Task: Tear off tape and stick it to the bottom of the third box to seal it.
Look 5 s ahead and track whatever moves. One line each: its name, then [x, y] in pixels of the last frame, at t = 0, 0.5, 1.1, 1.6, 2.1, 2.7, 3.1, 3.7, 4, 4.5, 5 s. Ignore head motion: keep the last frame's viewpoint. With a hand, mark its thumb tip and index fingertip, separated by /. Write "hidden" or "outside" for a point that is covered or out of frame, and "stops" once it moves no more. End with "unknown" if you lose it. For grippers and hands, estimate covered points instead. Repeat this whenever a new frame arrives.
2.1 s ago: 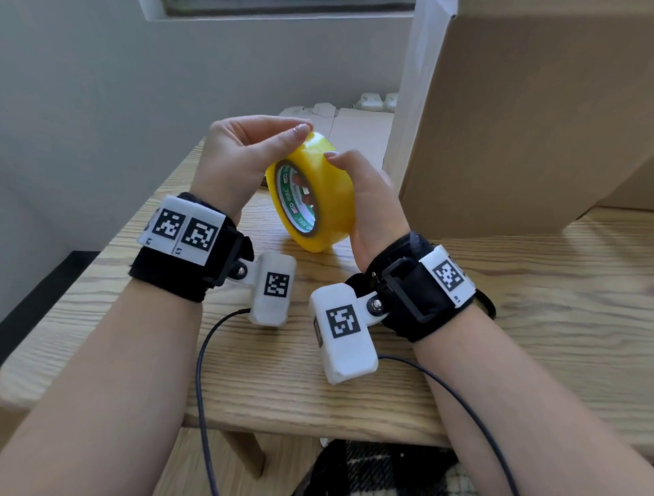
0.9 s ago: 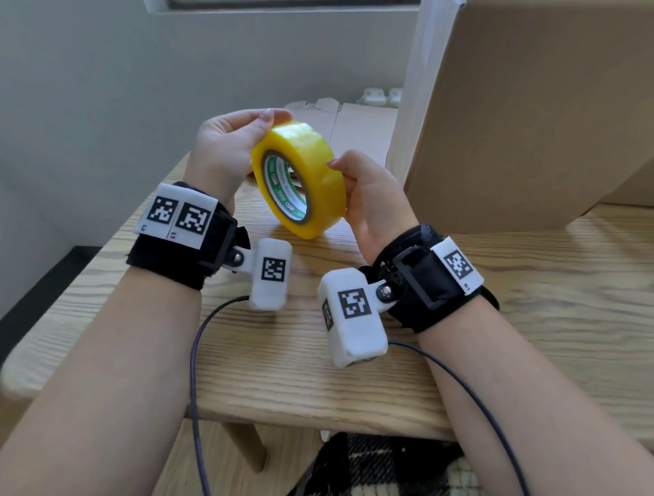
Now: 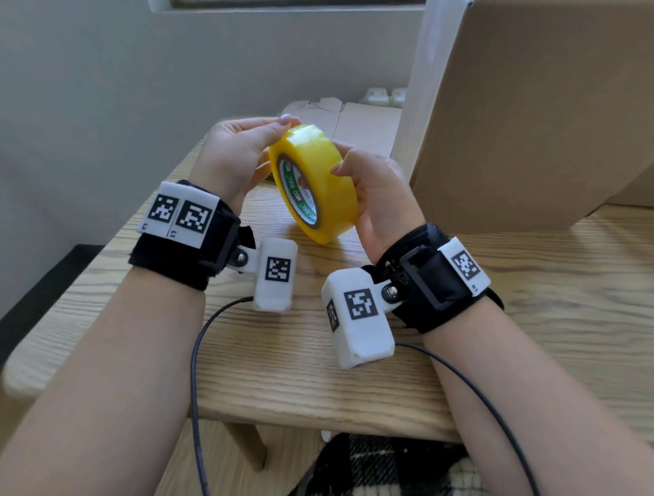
yellow roll of packing tape: [312, 184] [308, 184] [312, 190] [320, 193] stops
left hand: [290, 122]/[298, 125] [302, 119]/[298, 132] [305, 128]/[310, 135] [327, 128]/[315, 143] [312, 132]/[321, 136] [326, 131]/[310, 145] [316, 132]/[324, 139] [325, 134]/[313, 148] [315, 134]/[319, 141] [321, 134]/[316, 146] [324, 133]/[317, 148]
right hand: [329, 172]/[311, 147] [321, 156]/[323, 164] [325, 154]/[315, 147] [334, 155]/[330, 158] [336, 153]/[324, 155] [331, 155]/[326, 161] [341, 153]/[330, 162] [334, 154]/[332, 162] [333, 154]/[330, 159] [332, 159]/[332, 159] [330, 159]/[330, 160]

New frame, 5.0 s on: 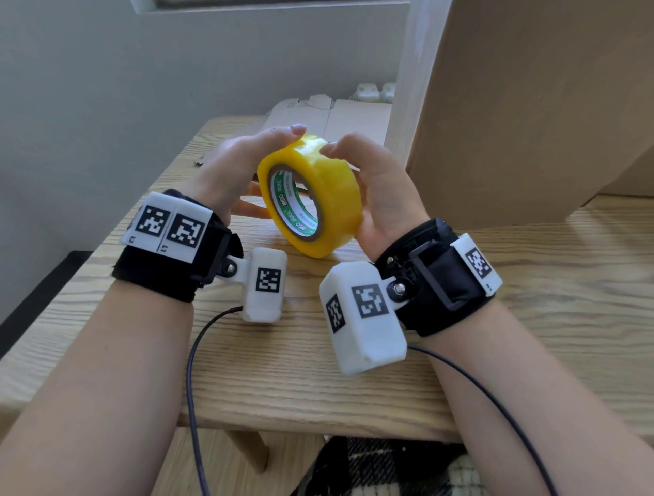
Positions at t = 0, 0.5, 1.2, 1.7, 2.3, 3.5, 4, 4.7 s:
yellow roll of packing tape: [309, 196] [307, 199] [308, 199] [311, 202] [301, 198] [291, 205] stops
left hand: [309, 132]/[304, 146] [309, 132]/[302, 147] [304, 125]/[297, 151] [310, 120]/[297, 160] [300, 124]/[298, 152] [289, 114]/[293, 149] stops
right hand: [316, 158]/[316, 159] [303, 159]/[311, 155] [305, 164]/[308, 159] [303, 159]/[312, 158] [315, 153]/[305, 138] [302, 167]/[303, 179] [292, 175]/[295, 171] [296, 164]/[295, 173]

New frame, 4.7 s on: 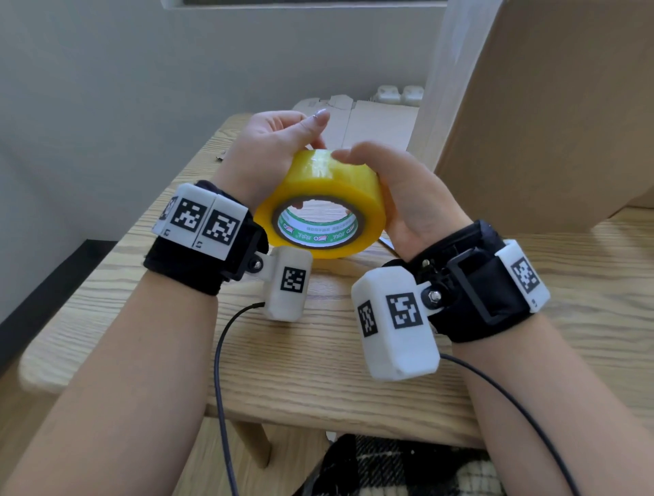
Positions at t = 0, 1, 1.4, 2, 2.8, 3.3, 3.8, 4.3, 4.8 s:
right hand: [328, 163]/[327, 172] [322, 171]/[325, 172] [333, 178]/[322, 175] [323, 183]/[324, 181] [326, 183]/[317, 182] [345, 179]/[326, 170] [327, 183]/[317, 181] [324, 184]/[317, 180] [320, 178]/[319, 171]

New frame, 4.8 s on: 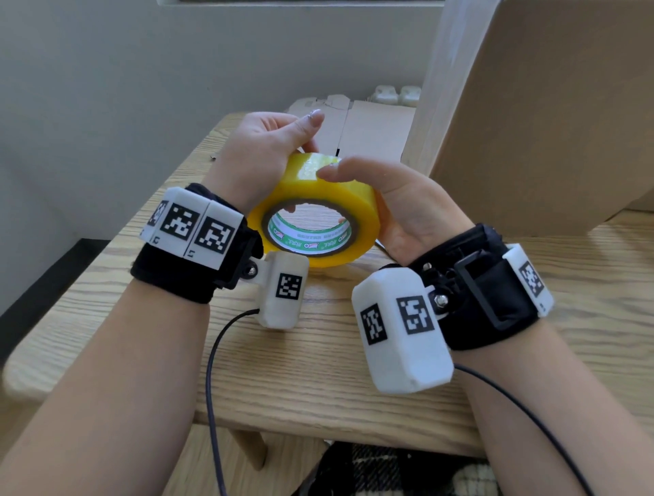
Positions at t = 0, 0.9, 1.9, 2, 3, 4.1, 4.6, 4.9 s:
yellow roll of packing tape: [313, 211] [312, 213] [341, 204] [342, 206] [335, 208] stops
left hand: [321, 111]/[319, 157] [320, 111]/[316, 158] [334, 131]/[316, 153] [327, 131]/[314, 153] [325, 155]/[302, 176] [323, 146]/[307, 175] [329, 147]/[311, 161] [319, 151]/[303, 168]
right hand: [313, 181]/[313, 173] [321, 182]/[316, 178] [336, 123]/[352, 148] [333, 123]/[349, 150] [323, 128]/[335, 150] [326, 132]/[335, 152] [325, 134]/[334, 153] [325, 140]/[336, 154]

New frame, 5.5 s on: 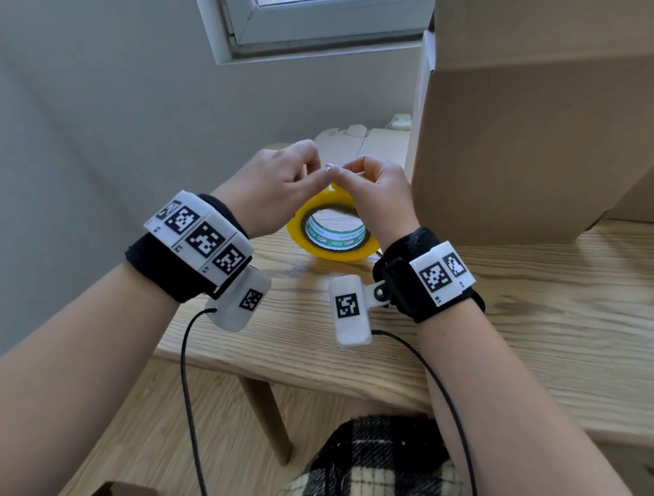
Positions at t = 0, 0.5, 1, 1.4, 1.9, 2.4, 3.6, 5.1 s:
yellow roll of packing tape: [333, 219] [334, 219] [332, 219] [332, 218] [330, 219] [332, 221] [410, 231] outside
left hand: [333, 167]/[317, 182] [327, 160]/[316, 174] [312, 172]/[291, 191] [328, 165]/[306, 189] [313, 166]/[302, 184] [281, 176]/[277, 186] [295, 76]/[303, 109] [369, 146]/[386, 166]
right hand: [327, 164]/[333, 177] [328, 163]/[333, 176] [325, 166]/[332, 177] [345, 155]/[339, 186] [325, 161]/[327, 180] [330, 167]/[334, 190] [375, 201]/[399, 208] outside

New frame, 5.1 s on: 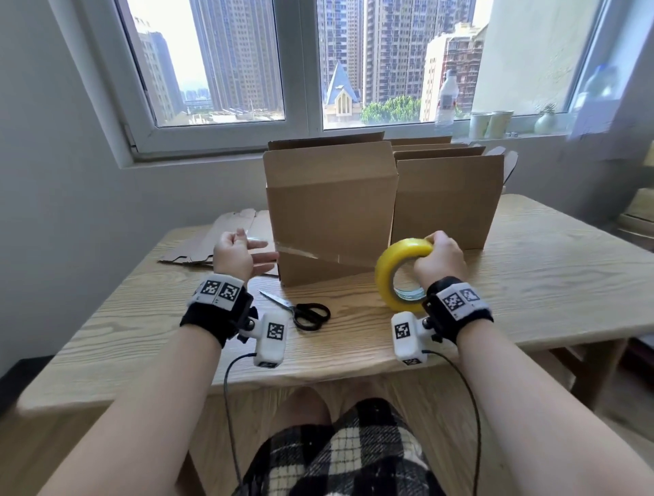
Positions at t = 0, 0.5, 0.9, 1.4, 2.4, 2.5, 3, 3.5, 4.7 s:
yellow roll of packing tape: [408, 276] [393, 278] [392, 273] [411, 272] [397, 268] [404, 268] [429, 264] [417, 265] [397, 303]
left hand: [240, 228]/[253, 238] [239, 226]/[252, 233] [228, 242]/[248, 251] [207, 250]/[227, 256] [193, 254]/[216, 256] [203, 253]/[222, 256] [246, 241]/[256, 245] [230, 251]/[241, 256] [180, 272]/[189, 278]
right hand: [429, 259]/[426, 243] [404, 268]/[378, 239] [411, 264]/[407, 241] [437, 264]/[438, 237] [397, 264]/[381, 238] [409, 265]/[397, 234] [441, 255]/[434, 227] [427, 260]/[416, 235] [334, 302]/[335, 294]

